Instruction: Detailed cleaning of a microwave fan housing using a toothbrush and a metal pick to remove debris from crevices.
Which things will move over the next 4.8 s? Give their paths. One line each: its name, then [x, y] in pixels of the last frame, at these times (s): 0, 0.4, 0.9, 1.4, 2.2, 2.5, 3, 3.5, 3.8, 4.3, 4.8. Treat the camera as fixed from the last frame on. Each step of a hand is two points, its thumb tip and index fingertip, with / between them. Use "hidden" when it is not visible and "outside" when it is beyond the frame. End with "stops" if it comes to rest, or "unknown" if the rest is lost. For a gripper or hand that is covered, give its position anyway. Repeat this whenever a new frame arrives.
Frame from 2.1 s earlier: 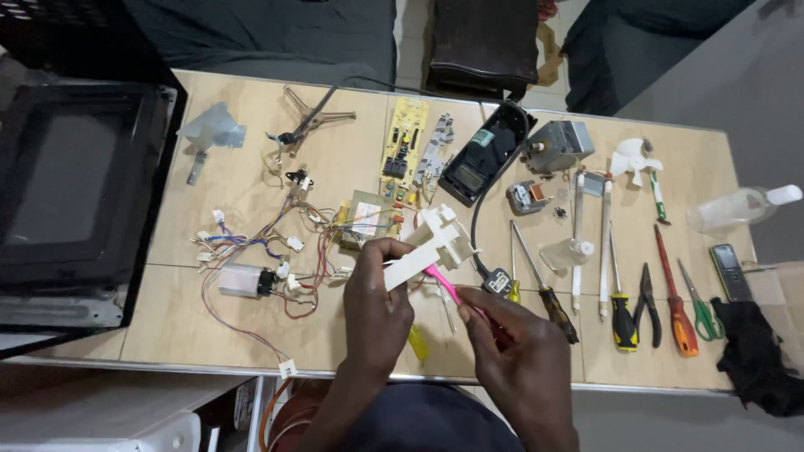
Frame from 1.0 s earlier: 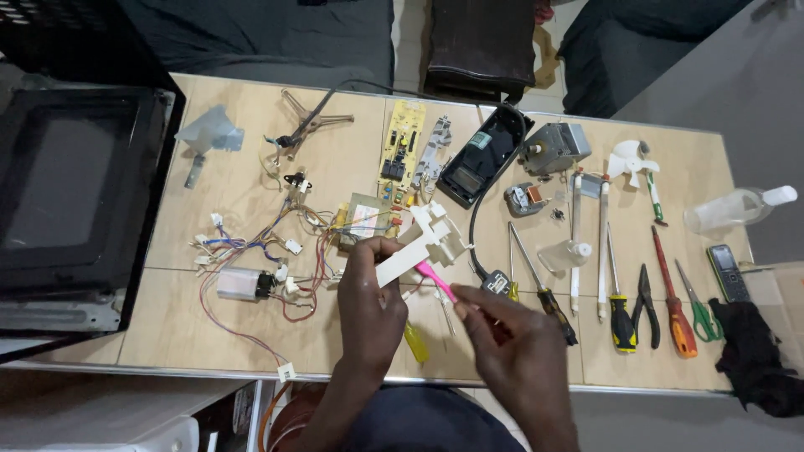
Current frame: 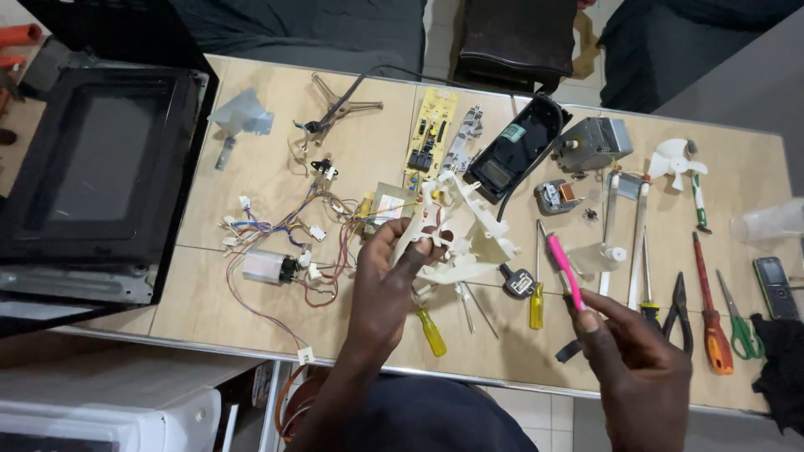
white plastic fan housing: [455, 234] [453, 228] [456, 241] [452, 249] [457, 250] [459, 252] stops
pink toothbrush: [570, 279] [562, 275] [544, 272] [530, 274] [564, 263] [531, 257] [532, 248] stops
right hand: [583, 317]/[587, 290] [577, 311]/[572, 288] [559, 306]/[553, 285] [544, 310]/[538, 288] [536, 288]/[543, 258] [504, 284]/[512, 255] [510, 270]/[514, 251] stops

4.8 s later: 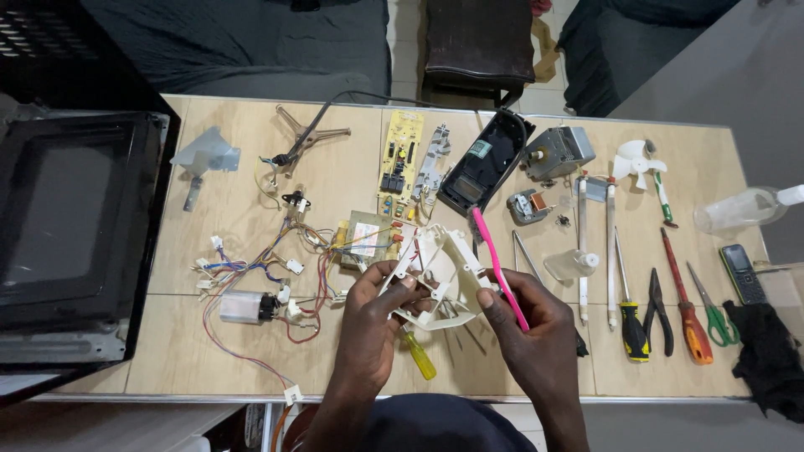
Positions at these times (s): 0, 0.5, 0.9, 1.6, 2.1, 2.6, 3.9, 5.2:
white plastic fan housing: [438, 276] [439, 276] [434, 271] [442, 287] [432, 297] [430, 301] [437, 294] [426, 312]
pink toothbrush: [498, 269] [498, 269] [496, 269] [498, 271] [491, 279] [489, 284] [503, 287] [489, 306]
left hand: [413, 278]/[403, 264] [414, 279]/[402, 266] [410, 278]/[404, 260] [407, 283]/[406, 269] [364, 271]/[399, 267] [355, 273]/[402, 269] [416, 295]/[418, 277] [412, 303]/[407, 287]
right hand: [482, 293]/[484, 272] [482, 294]/[485, 271] [484, 293]/[483, 274] [486, 293]/[490, 313] [480, 301]/[484, 323] [479, 306]/[481, 330] [487, 309]/[488, 326] [475, 326]/[478, 346]

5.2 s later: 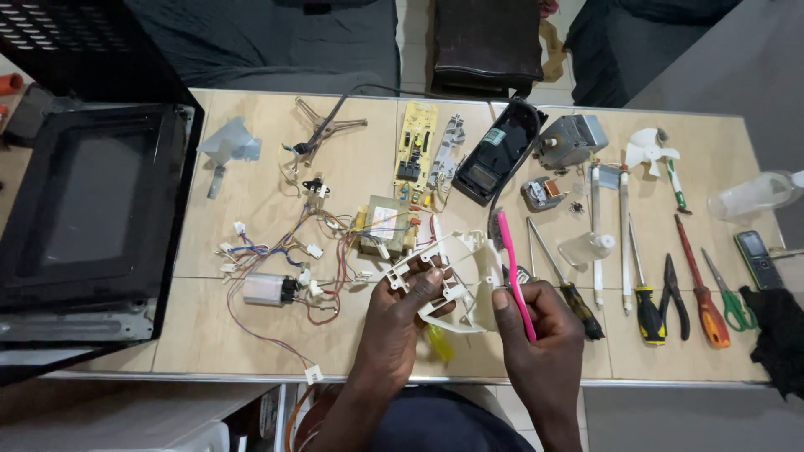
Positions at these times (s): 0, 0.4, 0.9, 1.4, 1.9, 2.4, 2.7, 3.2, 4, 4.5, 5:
white plastic fan housing: [450, 282] [475, 279] [478, 281] [452, 266] [439, 248] [435, 251] [433, 246] [441, 249] [421, 240] [436, 240] [435, 246]
pink toothbrush: [513, 275] [540, 268] [545, 270] [517, 279] [459, 270] [475, 259] [476, 268] [471, 274] [458, 268] [463, 280] [461, 283]
left hand: [436, 274]/[430, 261] [464, 273]/[460, 262] [462, 282]/[467, 265] [440, 268]/[437, 252] [420, 256]/[419, 236] [428, 261]/[425, 238] [415, 249]/[413, 227] [429, 260]/[422, 234] [414, 255]/[408, 221] [431, 261]/[428, 226] [427, 265]/[426, 231]
right hand: [499, 294]/[502, 313] [529, 287]/[537, 309] [535, 290]/[544, 312] [534, 302]/[522, 298] [466, 292]/[463, 280] [493, 279]/[487, 266] [493, 292]/[484, 273] [483, 298]/[476, 279] [467, 291]/[462, 270] [481, 297]/[466, 283] [473, 295]/[461, 281]

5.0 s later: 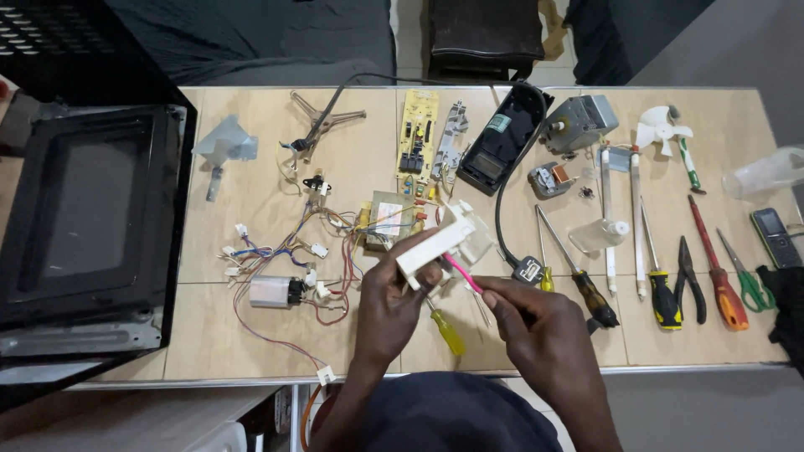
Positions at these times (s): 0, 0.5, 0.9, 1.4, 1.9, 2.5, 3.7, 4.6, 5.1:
white plastic fan housing: [446, 247] [449, 243] [444, 242] [448, 243] [449, 251] [444, 253] [443, 249] [430, 249] [431, 249]
left hand: [439, 269]/[436, 232] [440, 262]/[439, 223] [434, 262]/[432, 223] [444, 268]/[443, 229] [444, 278]/[440, 240] [437, 282]/[436, 242] [436, 278]/[435, 238] [424, 277]/[419, 237] [424, 274]/[421, 237]
right hand: [488, 296]/[474, 281] [492, 298]/[479, 273] [488, 294]/[474, 274] [493, 281]/[471, 278] [496, 282]/[473, 279] [485, 301]/[468, 280] [486, 288]/[469, 270] [469, 287]/[450, 277] [464, 295]/[456, 264]

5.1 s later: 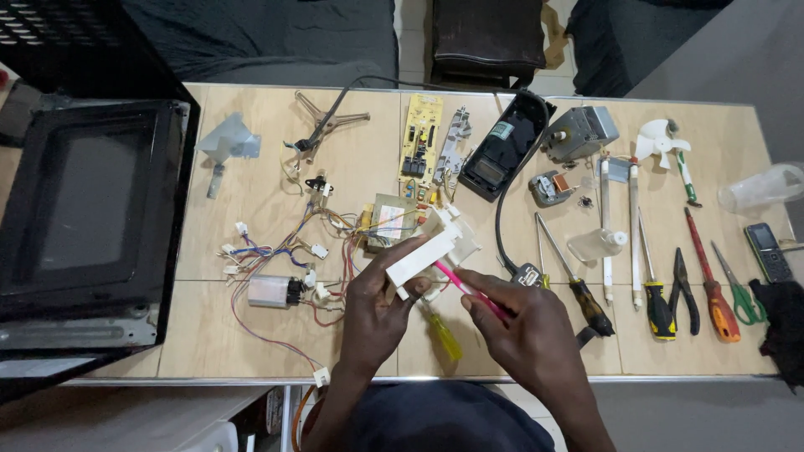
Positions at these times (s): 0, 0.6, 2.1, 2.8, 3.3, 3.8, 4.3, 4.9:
white plastic fan housing: [432, 252] [430, 248] [428, 244] [424, 240] [422, 246] [428, 253] [419, 253] [414, 253]
pink toothbrush: [470, 291] [472, 284] [472, 277] [465, 279] [470, 285] [461, 286] [452, 287] [447, 284]
left hand: [425, 278]/[423, 240] [425, 275]/[421, 235] [422, 267]/[420, 233] [417, 261]/[415, 226] [417, 271]/[412, 234] [423, 273]/[419, 238] [410, 272]/[406, 238] [406, 267]/[402, 235]
right hand: [464, 299]/[457, 268] [468, 292]/[457, 269] [463, 283]/[451, 261] [460, 287]/[452, 263] [470, 294]/[456, 269] [460, 299]/[453, 270] [457, 308]/[447, 279] [457, 308]/[445, 282]

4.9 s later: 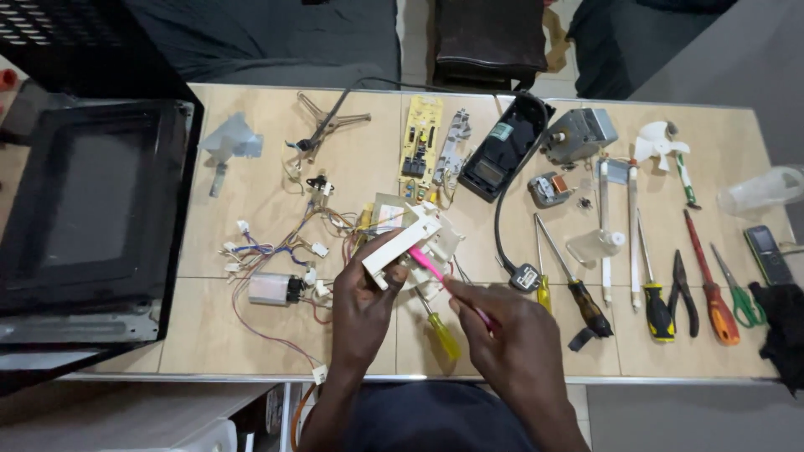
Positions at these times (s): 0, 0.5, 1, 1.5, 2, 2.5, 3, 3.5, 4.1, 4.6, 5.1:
white plastic fan housing: [412, 250] [415, 247] [422, 246] [412, 241] [420, 255] [427, 254] [441, 250] [452, 251] [432, 258] [429, 265] [396, 254]
pink toothbrush: [445, 281] [448, 283] [456, 278] [464, 281] [452, 277] [467, 272] [529, 297] [481, 288] [466, 295] [458, 283] [526, 296]
left hand: [404, 263]/[400, 232] [411, 262]/[404, 229] [416, 264]/[411, 228] [404, 257]/[399, 223] [416, 274]/[411, 234] [422, 272]/[416, 233] [406, 268]/[413, 226] [422, 266]/[425, 225] [418, 275]/[415, 237] [421, 278]/[417, 241] [377, 265]/[374, 234]
right hand: [454, 304]/[443, 279] [454, 306]/[444, 278] [460, 297]/[454, 269] [475, 309]/[468, 276] [458, 301]/[450, 273] [472, 300]/[470, 270] [536, 336]/[545, 298] [489, 317]/[484, 289] [477, 319]/[467, 290] [470, 315]/[462, 286] [536, 309]/[529, 315]

